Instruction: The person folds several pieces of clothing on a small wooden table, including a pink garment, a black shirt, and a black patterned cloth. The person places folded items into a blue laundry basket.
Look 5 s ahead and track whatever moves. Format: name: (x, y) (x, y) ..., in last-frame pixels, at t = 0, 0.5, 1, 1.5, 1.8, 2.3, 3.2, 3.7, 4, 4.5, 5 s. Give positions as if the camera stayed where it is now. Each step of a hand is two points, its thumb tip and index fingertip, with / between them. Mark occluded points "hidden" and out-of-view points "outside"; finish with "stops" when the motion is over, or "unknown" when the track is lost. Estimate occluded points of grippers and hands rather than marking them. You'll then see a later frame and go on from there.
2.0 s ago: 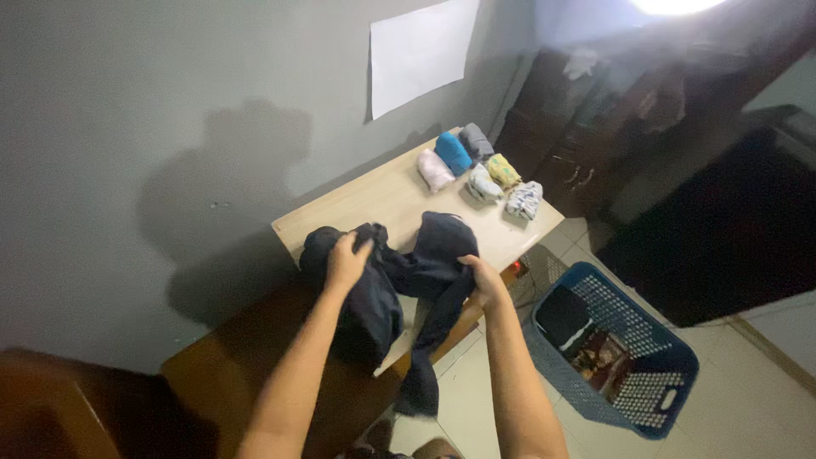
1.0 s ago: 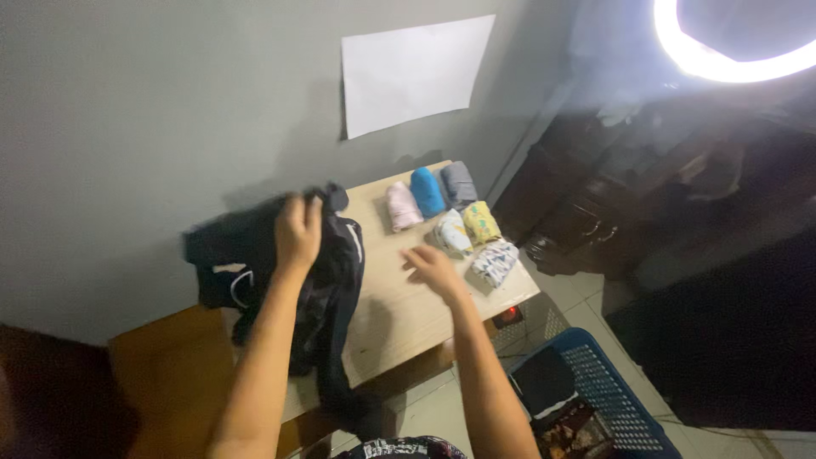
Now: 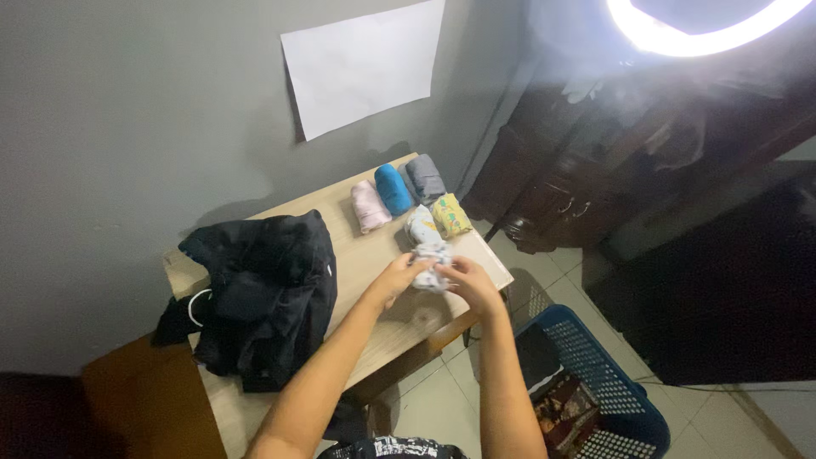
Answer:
rolled white cloth with dark pattern: (431, 270) (390, 253) (383, 242) (385, 235) (384, 235) (402, 240) (461, 355) (418, 384) (404, 347) hidden hidden
rolled pale cloth with yellow print: (422, 227) (421, 228) (401, 250) (406, 241) (408, 241) (415, 233) (467, 344) hidden hidden hidden hidden
rolled yellow patterned cloth: (450, 215) (450, 215) (450, 215) (440, 215) (443, 215) (436, 247) (483, 364) (437, 377) (426, 347) (418, 307) hidden
left hand: (430, 261)/(427, 255) (383, 253)/(385, 251) (389, 239)/(385, 242) (391, 230)/(394, 238) (395, 228)/(397, 235) (407, 243)/(402, 243) (468, 354)/(456, 344) (426, 373)/(416, 362) (415, 341)/(395, 336) (415, 296)/(398, 292) (424, 290)/(407, 290)
right hand: (440, 267)/(439, 266) (428, 243)/(436, 252) (415, 258)/(419, 266) (439, 232)/(443, 208) (455, 227)/(457, 217) (429, 262)/(446, 250) (490, 359)/(481, 339) (449, 373)/(433, 362) (436, 339)/(418, 339) (430, 291)/(422, 288) (435, 300)/(434, 309)

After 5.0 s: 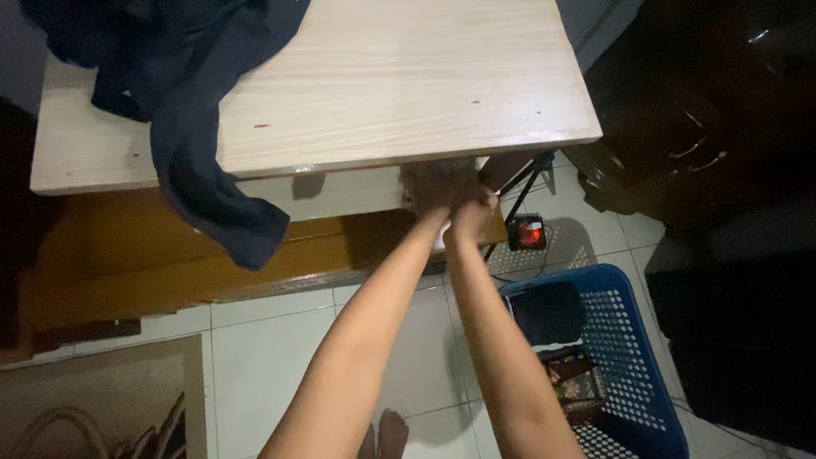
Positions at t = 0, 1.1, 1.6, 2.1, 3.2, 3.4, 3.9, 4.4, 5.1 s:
rolled white cloth with dark pattern: hidden (441, 184) (428, 191) (414, 198) (406, 182) stops
left hand: (456, 162)/(434, 158) (445, 192)/(438, 170) (441, 176)/(439, 168) (408, 204)/(402, 189) (393, 229)/(390, 199) (365, 162)/(379, 139) (377, 5)/(365, 8) outside outside
right hand: (469, 188)/(463, 200) (552, 194)/(551, 189) (445, 178)/(442, 172) (444, 182)/(446, 173) (450, 229)/(454, 212) (468, 174)/(472, 156) (560, 33)/(567, 25) outside outside

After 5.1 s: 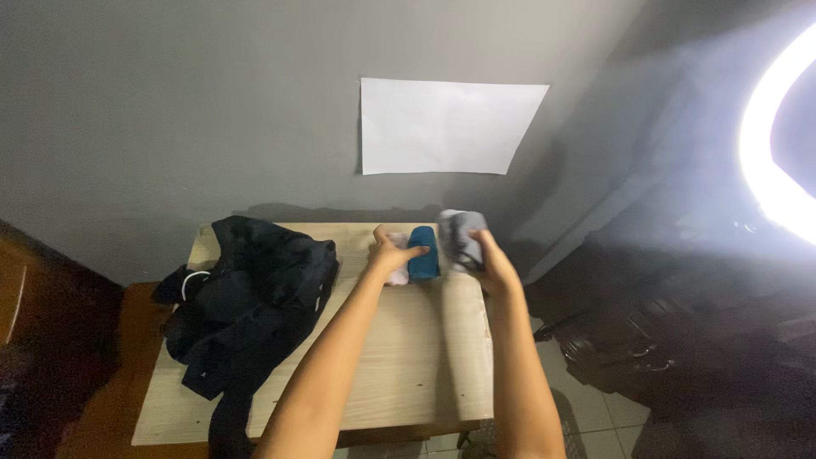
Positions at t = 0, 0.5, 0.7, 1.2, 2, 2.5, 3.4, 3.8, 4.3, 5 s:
rolled pink cloth: (396, 258) (399, 291) (395, 312) (383, 368) outside (335, 414) hidden hidden hidden (299, 445)
rolled blue cloth: (423, 252) (430, 259) (433, 263) hidden hidden hidden (331, 391) (329, 390) (338, 400) (338, 400)
rolled gray cloth: (463, 241) (412, 261) (418, 280) (432, 349) outside (372, 399) (363, 376) (359, 376) (364, 383) (374, 403)
left hand: (423, 253)/(378, 230) (417, 248)/(416, 250) (434, 286)/(407, 244) (431, 344)/(403, 303) (380, 446)/(384, 427) (343, 394)/(356, 388) (320, 370)/(306, 354) (318, 371)/(307, 355) (313, 376)/(303, 360) (295, 454)/(301, 427)
right hand: (476, 233)/(463, 234) (409, 264)/(419, 252) (413, 290)/(430, 270) (430, 350)/(448, 317) (424, 452)/(405, 436) (384, 393)/(372, 384) (359, 358)/(370, 342) (349, 374)/(361, 350) (377, 387)/(387, 364) (391, 430)/(389, 412)

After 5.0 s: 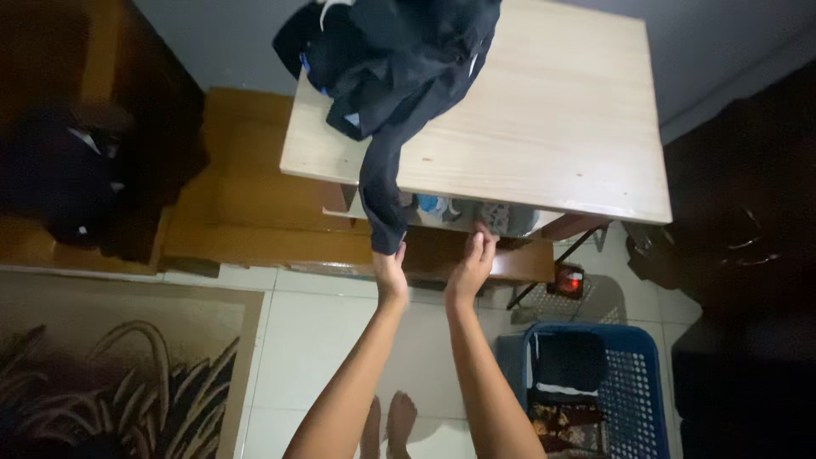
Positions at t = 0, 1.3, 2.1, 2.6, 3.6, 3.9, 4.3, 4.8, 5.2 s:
black shorts with blue trim: (389, 54) (389, 54) (452, 5) (576, 34) (603, 94) (586, 99) (567, 44) (584, 49) (601, 33)
left hand: (383, 241)/(386, 224) (392, 104)/(373, 70) outside (491, 26)/(488, 10) (487, 45)/(463, 4) (550, 76)/(542, 78) (532, 22)/(534, 14) (480, 22)/outside (529, 7)/outside
right hand: (480, 236)/(478, 224) (566, 112)/(556, 96) (463, 68)/(496, 19) (628, 43)/(619, 38) (650, 98)/(621, 91) (640, 78)/(616, 73) (637, 60)/(606, 56) (701, 84)/(708, 52) (713, 29)/(696, 40)

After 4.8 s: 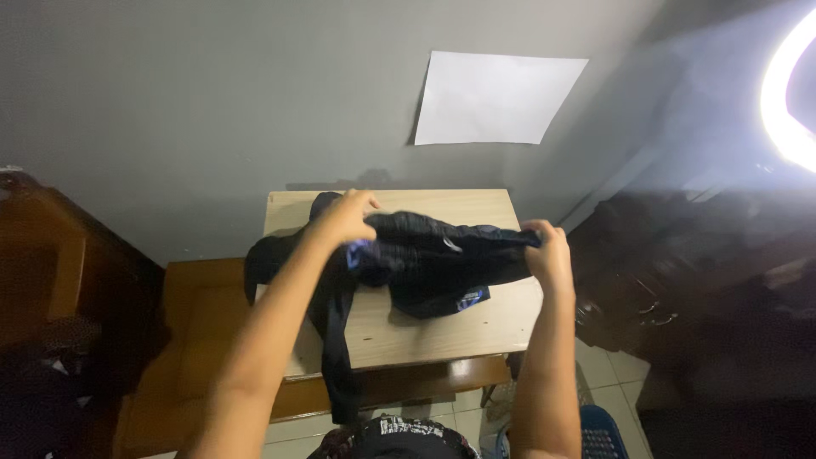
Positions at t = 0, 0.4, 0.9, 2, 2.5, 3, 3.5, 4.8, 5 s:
black shorts with blue trim: (436, 261) (441, 257) (445, 260) (496, 172) (479, 218) (477, 247) (489, 218) (442, 269) (439, 283)
left hand: (368, 235)/(374, 205) (400, 222)/(384, 197) (387, 212)/(394, 204) (422, 101)/(409, 86) (372, 162)/(372, 147) (465, 177)/(465, 179) (473, 203)/(484, 156) (376, 322)/(399, 310) (381, 338)/(401, 321)
right hand: (527, 249)/(525, 227) (514, 227)/(511, 229) (552, 238)/(540, 231) (609, 156)/(626, 145) (591, 223)/(587, 208) (527, 181)/(516, 184) (559, 153)/(532, 166) (472, 347)/(459, 340) (481, 370)/(471, 371)

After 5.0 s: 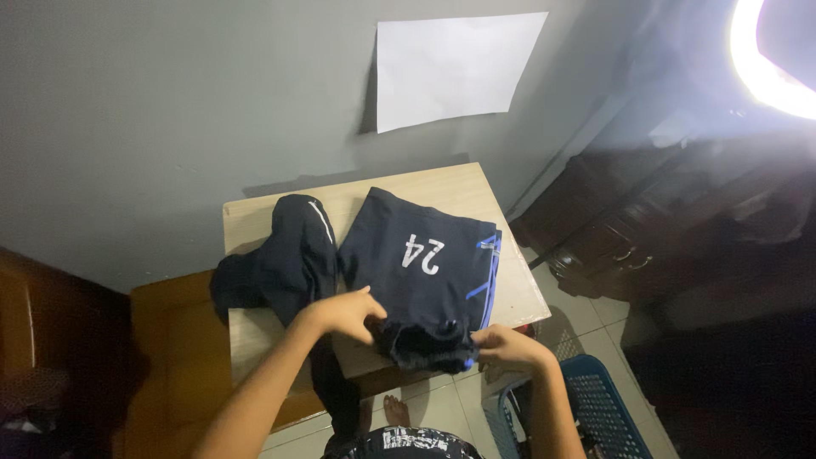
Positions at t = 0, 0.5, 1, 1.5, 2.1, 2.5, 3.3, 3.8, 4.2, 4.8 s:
black shorts with blue trim: (421, 274) (430, 258) (414, 255) (466, 277) (420, 271) (425, 266) (423, 259) (451, 257) (453, 264) (453, 264)
black leggings with white stripe: (291, 261) (291, 261) (291, 261) (291, 261) (291, 261) (291, 261) (291, 261) (304, 289) (274, 303) (239, 369)
left hand: (367, 336)/(387, 316) (419, 227)/(407, 213) (462, 282)/(457, 241) (438, 263)/(447, 254) (414, 227)/(422, 240) (403, 245)/(389, 233) (412, 235)/(395, 254) (334, 238)/(291, 209) (330, 235)/(313, 209) (364, 236)/(348, 189)
right hand: (472, 356)/(463, 358) (488, 251)/(484, 245) (469, 273)/(498, 265) (508, 264)/(521, 240) (439, 243)/(454, 219) (428, 243)/(443, 221) (445, 252)/(448, 240) (438, 258)/(462, 228) (398, 248)/(397, 229) (397, 219)/(393, 224)

